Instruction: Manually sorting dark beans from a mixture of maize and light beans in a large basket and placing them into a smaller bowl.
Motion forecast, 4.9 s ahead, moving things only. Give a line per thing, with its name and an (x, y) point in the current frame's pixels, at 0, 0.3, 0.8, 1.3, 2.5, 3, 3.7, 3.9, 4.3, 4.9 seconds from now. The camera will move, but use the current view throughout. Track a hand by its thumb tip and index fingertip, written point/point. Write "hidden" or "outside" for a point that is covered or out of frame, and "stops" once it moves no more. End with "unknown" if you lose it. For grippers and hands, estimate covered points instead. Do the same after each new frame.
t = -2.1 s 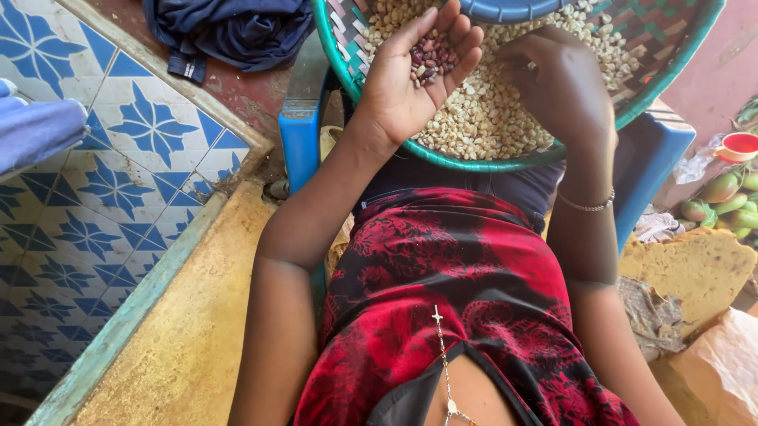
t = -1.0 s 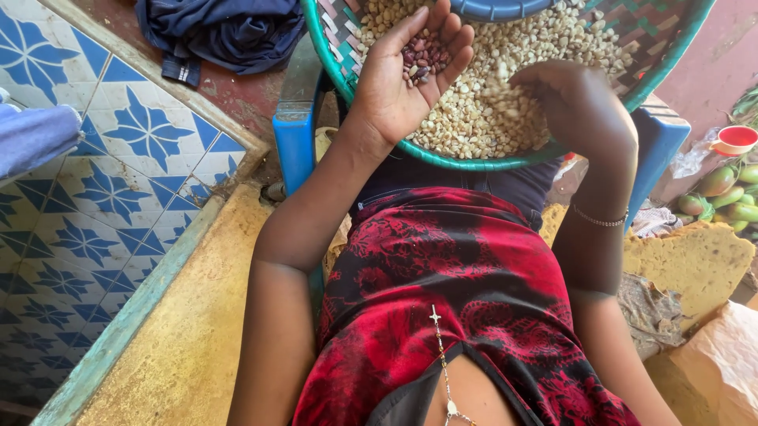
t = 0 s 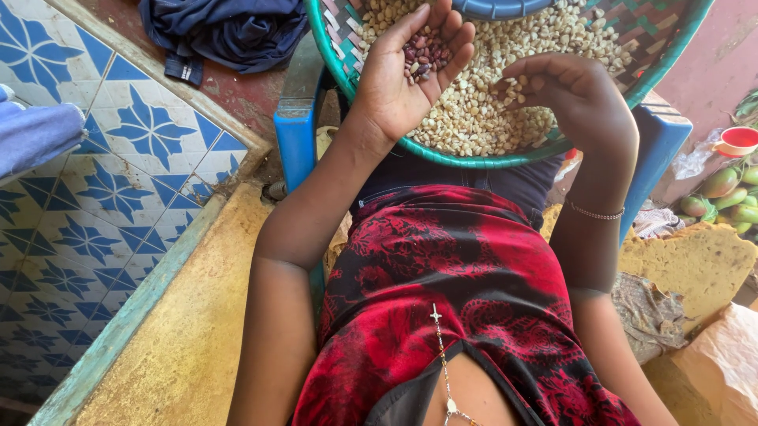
left hand: (423, 12)/(449, 7) (423, 12)/(447, 8) (420, 11)/(444, 8) (420, 12)/(444, 11) (420, 14)/(445, 10) (422, 12)/(446, 10) (434, 18)/(460, 9) (438, 19)/(472, 19) (431, 17)/(457, 11) (424, 11)/(450, 5)
right hand: (527, 83)/(506, 74) (529, 85)/(510, 73) (563, 77)/(526, 56) (483, 87)/(484, 75) (504, 94)/(510, 88) (559, 68)/(547, 78) (643, 28)/(621, 7) (644, 95)/(558, 14) (559, 29)/(561, 34) (505, 130)/(480, 96)

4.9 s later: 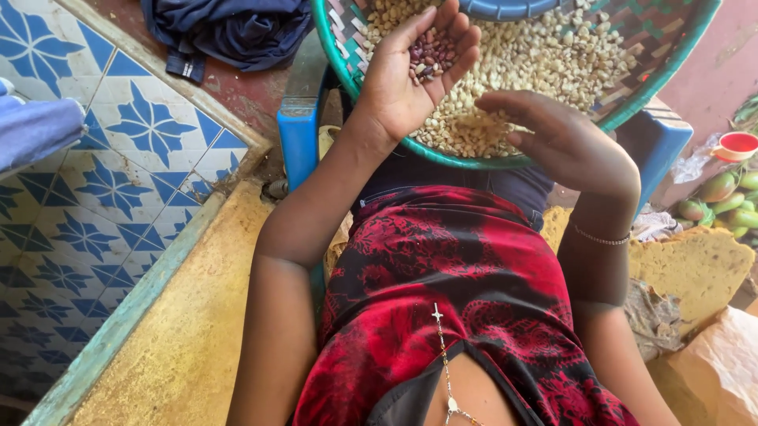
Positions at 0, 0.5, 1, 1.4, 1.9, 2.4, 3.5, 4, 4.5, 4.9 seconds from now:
right hand: (509, 133)/(485, 99) (502, 102)/(496, 96) (508, 106)/(493, 104) (474, 126)/(472, 116) (501, 120)/(493, 103) (467, 113)/(466, 100) (460, 104)/(462, 98) (464, 97)/(464, 95) (451, 107)/(464, 103) (517, 65)/(491, 62)

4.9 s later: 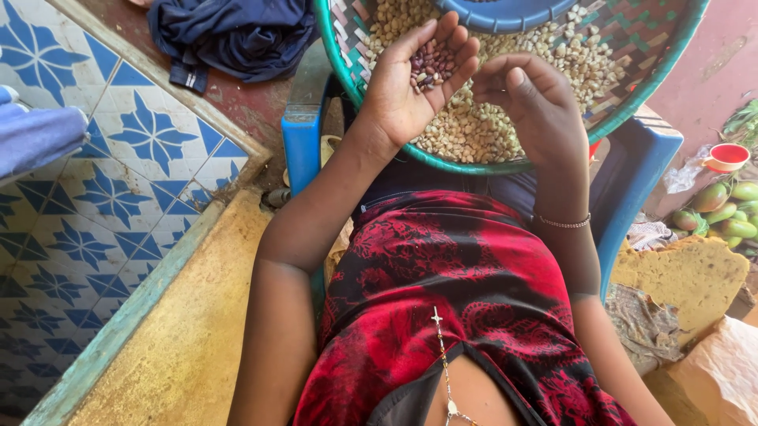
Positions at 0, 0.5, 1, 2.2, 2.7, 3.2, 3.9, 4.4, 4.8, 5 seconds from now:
left hand: (433, 26)/(455, 19) (431, 27)/(452, 20) (426, 25)/(445, 17) stops
right hand: (513, 74)/(489, 71) (476, 139)/(462, 50) (538, 42)/outside (557, 74)/(542, 71) (514, 116)/(506, 108) (526, 115)/(507, 114) (490, 123)/(487, 113) (519, 127)/(508, 121) (481, 130)/(476, 117) (480, 124)/(477, 118)

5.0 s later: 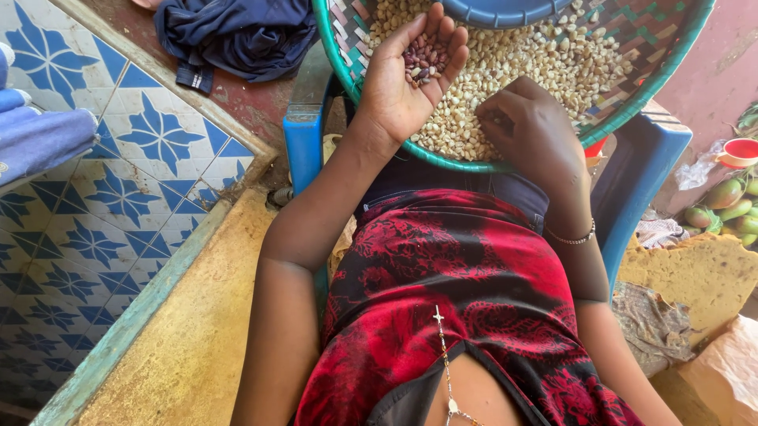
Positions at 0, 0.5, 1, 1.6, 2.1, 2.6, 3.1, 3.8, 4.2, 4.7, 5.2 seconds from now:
left hand: (422, 21)/(441, 12) (420, 21)/(439, 12) (422, 21)/(441, 13) (423, 21)/(441, 12) (423, 21)/(441, 12) (423, 21)/(441, 12) (424, 21)/(444, 12) (435, 25)/(458, 20) (427, 22)/(445, 19) stops
right hand: (482, 122)/(479, 115) (510, 107)/(505, 105) (526, 85)/(505, 76) (491, 89)/(487, 88) (572, 77)/(557, 70) (595, 61)/(572, 47) (583, 53)/(582, 42) (510, 83)/(494, 73) (531, 88)/(519, 84) (493, 95)/(493, 93) (502, 81)/(495, 62)

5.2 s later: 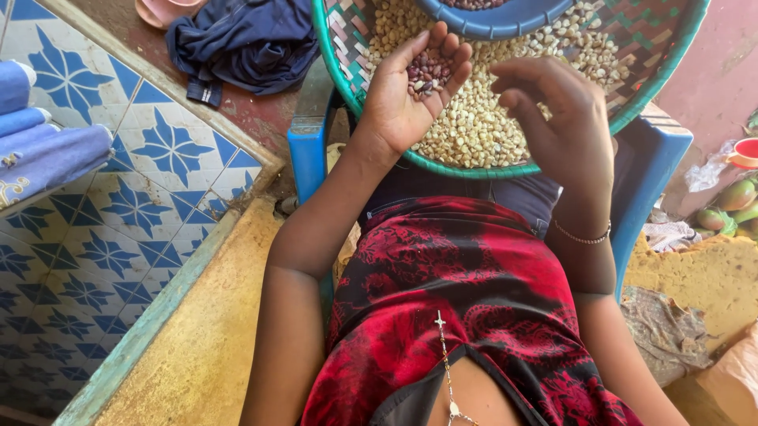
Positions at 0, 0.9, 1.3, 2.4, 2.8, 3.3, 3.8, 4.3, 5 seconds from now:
left hand: (426, 35)/(443, 29) (414, 27)/(430, 20) (415, 28)/(430, 21) (415, 31)/(431, 23) (415, 31)/(431, 24) (416, 31)/(432, 24) (426, 32)/(444, 30) outside (453, 120)/(439, 71)
right hand: (498, 91)/(492, 72) (550, 92)/(526, 66) (533, 112)/(538, 55) (535, 126)/(528, 121) (533, 123)/(538, 117) (520, 73)/(517, 59) (559, 58)/(531, 44) (464, 164)/(465, 162) (482, 189)/(475, 172)

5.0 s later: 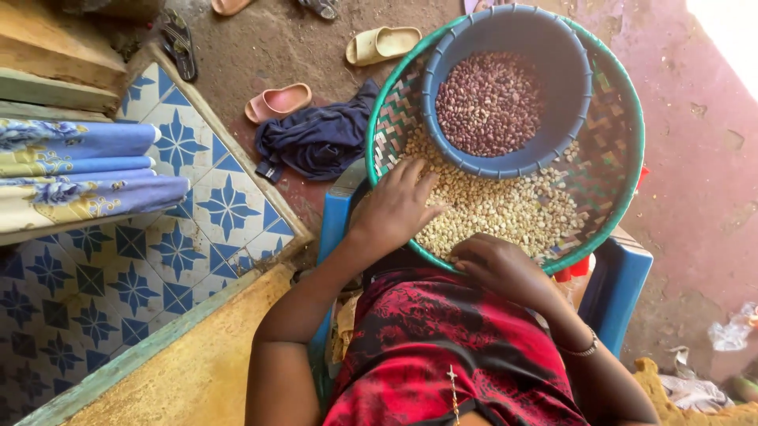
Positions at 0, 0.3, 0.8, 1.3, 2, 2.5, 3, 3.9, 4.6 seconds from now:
left hand: (440, 212)/(433, 177) (427, 237)/(429, 175) (443, 230)/(450, 200) (450, 229)/(460, 197) (453, 225)/(464, 191) (451, 223)/(461, 192) (464, 242)/(484, 224) (407, 198)/(416, 193) (359, 106)/(367, 103)
right hand: (456, 267)/(454, 254) (504, 262)/(510, 207) (482, 254)/(493, 193) unknown

